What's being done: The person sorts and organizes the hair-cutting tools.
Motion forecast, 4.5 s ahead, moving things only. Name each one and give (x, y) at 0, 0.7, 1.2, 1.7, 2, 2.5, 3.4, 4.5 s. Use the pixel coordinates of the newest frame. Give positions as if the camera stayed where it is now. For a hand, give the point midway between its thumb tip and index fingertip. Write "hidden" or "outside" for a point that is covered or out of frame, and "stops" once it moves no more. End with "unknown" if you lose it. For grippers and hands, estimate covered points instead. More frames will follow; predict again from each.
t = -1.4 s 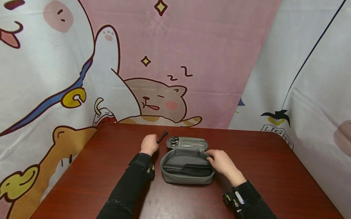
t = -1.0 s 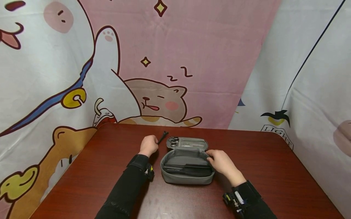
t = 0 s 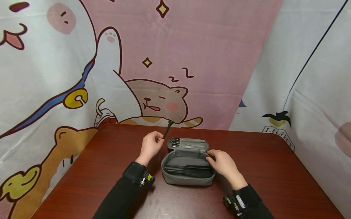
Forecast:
small black cleaning brush: (167, 130) (181, 135) (188, 141) (192, 144) (192, 145) (192, 145) (197, 144) (197, 147)
left hand: (165, 140) (177, 144) (185, 148) (188, 149) (188, 150) (189, 150) (173, 152) (170, 159)
right hand: (209, 157) (203, 141) (201, 138) (199, 139) (199, 139) (200, 139) (202, 139) (199, 143)

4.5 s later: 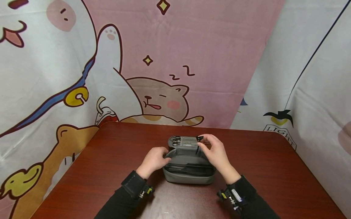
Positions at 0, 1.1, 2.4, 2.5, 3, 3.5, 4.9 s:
small black cleaning brush: (198, 146) hidden (188, 160) (188, 160) (187, 160) (191, 160) (191, 160)
left hand: (171, 158) (168, 159) (168, 159) (168, 159) (168, 159) (171, 151) (170, 139)
right hand: (200, 142) (193, 156) (190, 161) (190, 161) (188, 159) (192, 152) (211, 140)

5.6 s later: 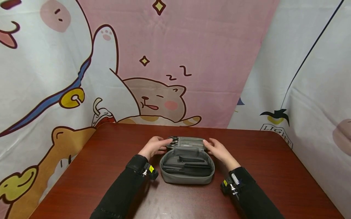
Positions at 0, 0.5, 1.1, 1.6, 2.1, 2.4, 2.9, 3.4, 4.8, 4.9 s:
left hand: (169, 141) (170, 144) (169, 141) (169, 140) (168, 139) (168, 140) (167, 140) (166, 142) (166, 154) (166, 156)
right hand: (209, 140) (207, 146) (208, 142) (209, 140) (209, 140) (209, 141) (210, 142) (211, 143) (212, 157) (212, 159)

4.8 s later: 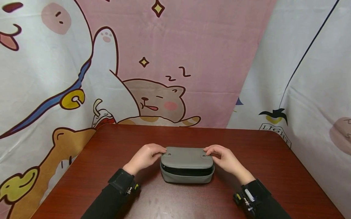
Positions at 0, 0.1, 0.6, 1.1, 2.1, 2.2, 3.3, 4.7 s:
left hand: (166, 154) (166, 156) (166, 158) (166, 158) (181, 171) (182, 172) (176, 163) (172, 154)
right hand: (211, 157) (211, 158) (211, 161) (211, 161) (200, 152) (199, 152) (201, 155) (202, 157)

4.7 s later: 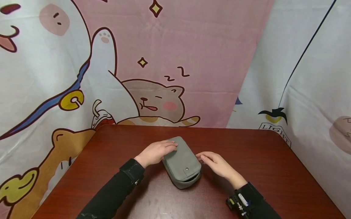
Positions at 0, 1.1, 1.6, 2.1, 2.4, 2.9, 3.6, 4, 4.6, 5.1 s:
right hand: (201, 157) (202, 163) (201, 167) (202, 168) (204, 169) (207, 165) (212, 155) (213, 157) (215, 161) (215, 165)

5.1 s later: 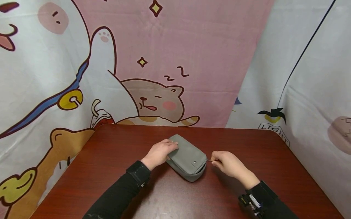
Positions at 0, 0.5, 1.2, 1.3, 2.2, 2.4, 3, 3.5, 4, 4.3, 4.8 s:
left hand: (176, 153) (175, 153) (175, 153) (175, 153) (175, 153) (175, 154) (180, 153) (183, 155) (183, 154) (184, 154) (187, 153)
right hand: (215, 165) (214, 167) (207, 176) (206, 176) (200, 180) (200, 180) (201, 180) (201, 180) (202, 179) (207, 176) (217, 167)

